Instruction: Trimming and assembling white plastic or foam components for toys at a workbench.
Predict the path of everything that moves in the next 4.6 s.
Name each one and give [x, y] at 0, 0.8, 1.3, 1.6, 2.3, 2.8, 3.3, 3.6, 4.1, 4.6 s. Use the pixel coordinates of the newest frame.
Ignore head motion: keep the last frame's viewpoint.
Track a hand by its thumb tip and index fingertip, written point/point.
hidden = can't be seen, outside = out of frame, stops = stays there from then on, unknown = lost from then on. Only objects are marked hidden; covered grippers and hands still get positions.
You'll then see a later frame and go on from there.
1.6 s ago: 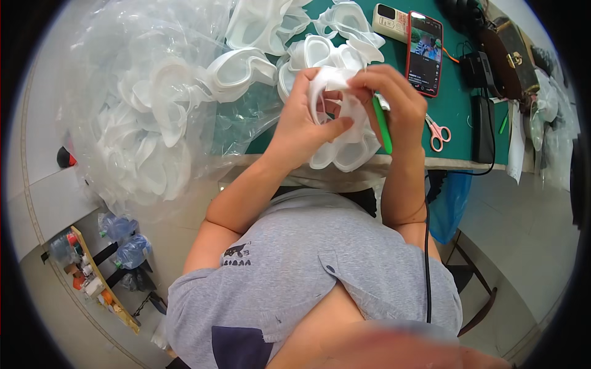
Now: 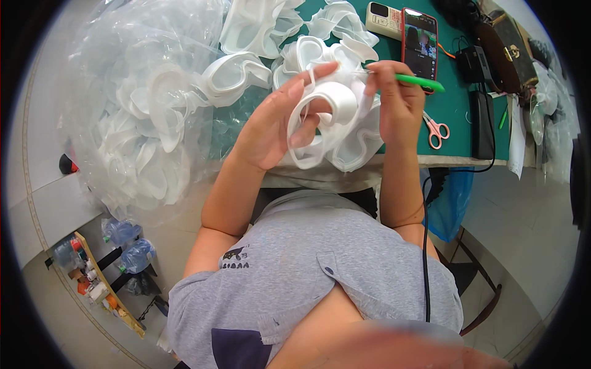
green-handled trimming knife: [413, 81] [420, 101] [414, 138] [470, 124] [388, 203] [401, 208] [377, 182] [360, 153] [403, 110] [374, 165]
white molded cluster of goggle-shaped frames: [331, 113] [344, 107] [351, 112] [323, 109] [324, 111] [316, 116] [321, 117] [311, 117] [314, 116] [309, 113]
white goggle-shaped frame: hidden hidden hidden [434, 87] [363, 212] hidden hidden hidden hidden hidden
left hand: [297, 84]/[336, 79] [311, 130]/[313, 123] [291, 111]/[297, 109] [264, 114]/[268, 113] [289, 127]/[281, 117] [273, 130]/[273, 130] [296, 150]/[274, 115] [293, 147]/[271, 117] [288, 142]/[267, 112] [286, 139]/[265, 108]
right hand: [376, 70]/[366, 69] [406, 64]/[417, 78] [387, 88]/[406, 100] [469, 88]/[472, 89] [368, 208]/[377, 202] [394, 200]/[398, 196] [362, 150]/[369, 141] [332, 132]/[336, 117] [392, 84]/[394, 74] [327, 157]/[321, 145]

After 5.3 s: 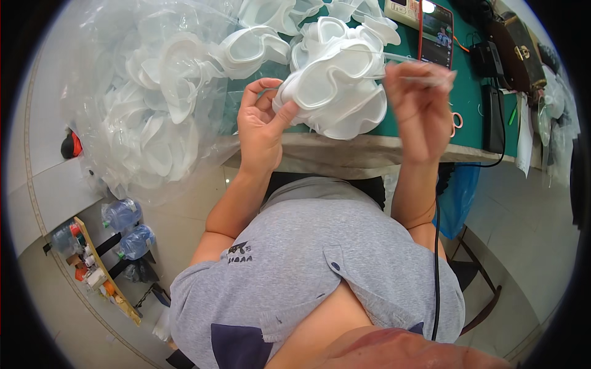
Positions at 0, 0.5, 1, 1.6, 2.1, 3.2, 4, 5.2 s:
green-handled trimming knife: [427, 80] [436, 64] [383, 142] [361, 165] [465, 87] [378, 135] [394, 117] [369, 146]
white molded cluster of goggle-shaped frames: [332, 88] [327, 100] [331, 105] [333, 104] [322, 102] [344, 96] [345, 101] [323, 102]
translucent lens-shaped membrane: hidden hidden hidden hidden [398, 66] hidden hidden [414, 67]
thin white trimming strip: [392, 57] [397, 55] [406, 75] stops
left hand: [295, 104]/[275, 83] [284, 106]/[272, 90] [307, 121]/[290, 91] [310, 120]/[290, 93] [275, 111]/[263, 98] [339, 64]/[340, 62] [340, 108]/[339, 102] [306, 142]/[305, 145]
right hand: [453, 85]/[448, 85] [427, 63]/[418, 65] [342, 128]/[344, 120] [335, 131]/[336, 125] [442, 63]/[436, 61] [360, 103]/[370, 100] [375, 88]/[382, 84] [340, 126]/[344, 103]

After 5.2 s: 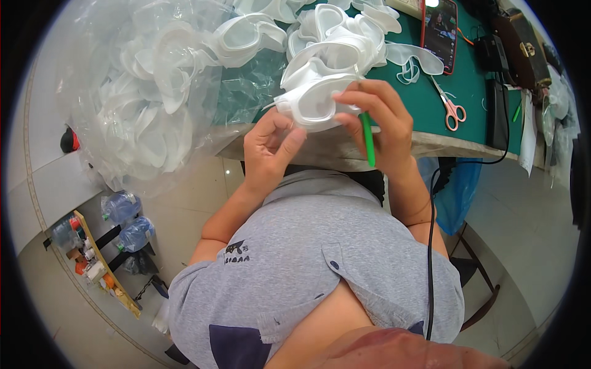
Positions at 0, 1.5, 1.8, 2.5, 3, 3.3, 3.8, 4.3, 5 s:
green-handled trimming knife: [368, 137] [372, 113] [408, 108] [383, 124] [378, 127] [416, 121] [423, 109] [384, 141] [471, 100]
white molded cluster of goggle-shaped frames: [320, 89] [323, 93] [331, 92] [321, 89] [320, 89] [331, 83] [316, 94] [325, 93] [318, 93]
thin white trimming strip: hidden hidden hidden hidden hidden hidden [396, 69] [423, 93] [423, 93]
left hand: [302, 131]/[302, 134] [301, 128]/[298, 116] [294, 126]/[283, 111] [288, 126]/[287, 121] [286, 127]/[282, 126] [285, 122]/[274, 111] [279, 117]/[266, 86] [305, 127]/[286, 92] [279, 129]/[261, 94]
right hand: [338, 115]/[342, 91] [351, 99]/[348, 85] [358, 98]/[368, 88] [355, 106]/[353, 96] [344, 112]/[348, 101] [383, 86]/[386, 86] [406, 72]/[406, 56] [336, 133]/[335, 127] [447, 65]/[446, 63]

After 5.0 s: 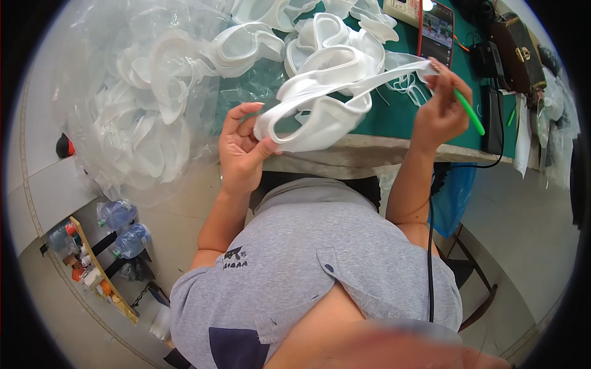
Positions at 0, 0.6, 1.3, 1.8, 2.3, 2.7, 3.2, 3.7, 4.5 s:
green-handled trimming knife: [467, 110] [382, 140] [383, 198] [408, 141] [420, 119] [438, 131] [391, 137] [436, 93] [441, 103]
white molded cluster of goggle-shaped frames: [317, 103] [326, 101] [338, 90] [340, 98] [345, 102] [340, 102] [337, 102] [355, 108] [359, 88]
translucent lens-shaped membrane: [392, 76] [380, 113] [362, 160] [369, 104] [394, 99] hidden hidden hidden [392, 103]
left hand: [277, 140]/[259, 105] [288, 136]/[288, 109] [322, 73]/[320, 69] [332, 102]/[327, 79] [338, 99]/[335, 84] [327, 88]/[329, 75] [340, 104]/[331, 79] [334, 107]/[362, 80] [267, 68]/[276, 84]
right hand: [444, 75]/[444, 73] [364, 117]/[375, 104] [360, 168]/[370, 167] [366, 116]/[388, 108] [401, 80]/[402, 64] [399, 90]/[397, 79] [361, 101]/[368, 97] [406, 79]/[394, 77] [424, 65]/[433, 76]

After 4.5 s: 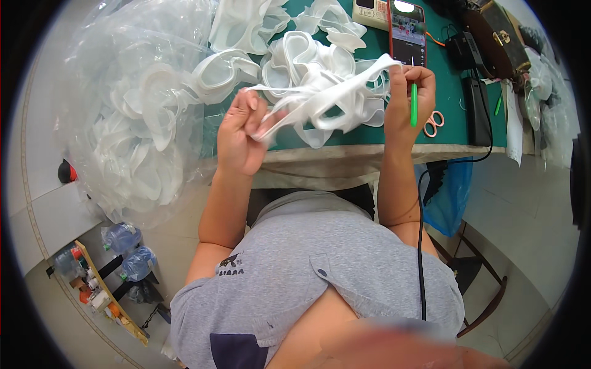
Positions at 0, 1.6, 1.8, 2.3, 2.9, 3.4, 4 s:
green-handled trimming knife: [414, 102] [355, 177] [365, 174] [461, 160] [401, 191] [393, 206] [356, 181]
white molded cluster of goggle-shaped frames: [328, 101] [310, 136] [318, 133] [306, 117] [311, 139] [310, 138] [312, 152]
white goggle-shaped frame: hidden hidden hidden [438, 104] [365, 203] hidden hidden
left hand: [241, 94]/[251, 108] [303, 125]/[302, 124] [307, 130]/[303, 126] [264, 120]/[259, 119] [259, 125]/[276, 111] [257, 122]/[270, 113] [308, 165]/[306, 123]
right hand: [391, 67]/[402, 77] [340, 149]/[343, 147] [348, 146]/[353, 142] [462, 114]/[472, 119] [383, 196]/[389, 189] [382, 198]/[387, 195] [338, 147]/[349, 149]

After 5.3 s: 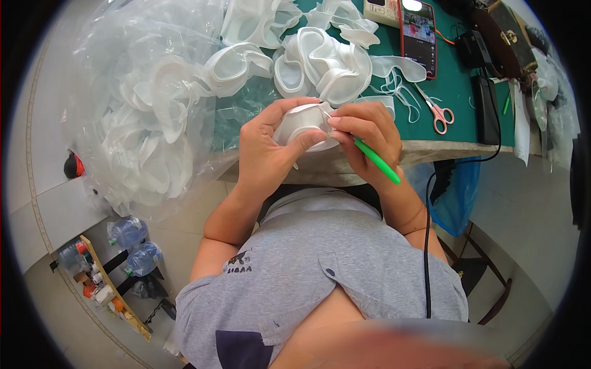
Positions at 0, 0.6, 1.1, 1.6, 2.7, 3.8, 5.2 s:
green-handled trimming knife: [374, 159] [361, 143] [382, 159] [367, 150] [367, 138] [372, 135] [370, 139]
left hand: [325, 134]/[314, 105] [310, 124]/[298, 97] [307, 117]/[307, 103] [308, 120]/[306, 106] [298, 116]/[308, 125] [305, 120]/[313, 121] [307, 113]/[312, 109]
right hand: [334, 129]/[337, 120] [327, 120]/[329, 112] [341, 127]/[343, 120] [334, 123]/[336, 114] [326, 122]/[328, 112] [334, 113]/[335, 115] [330, 125]/[330, 115]

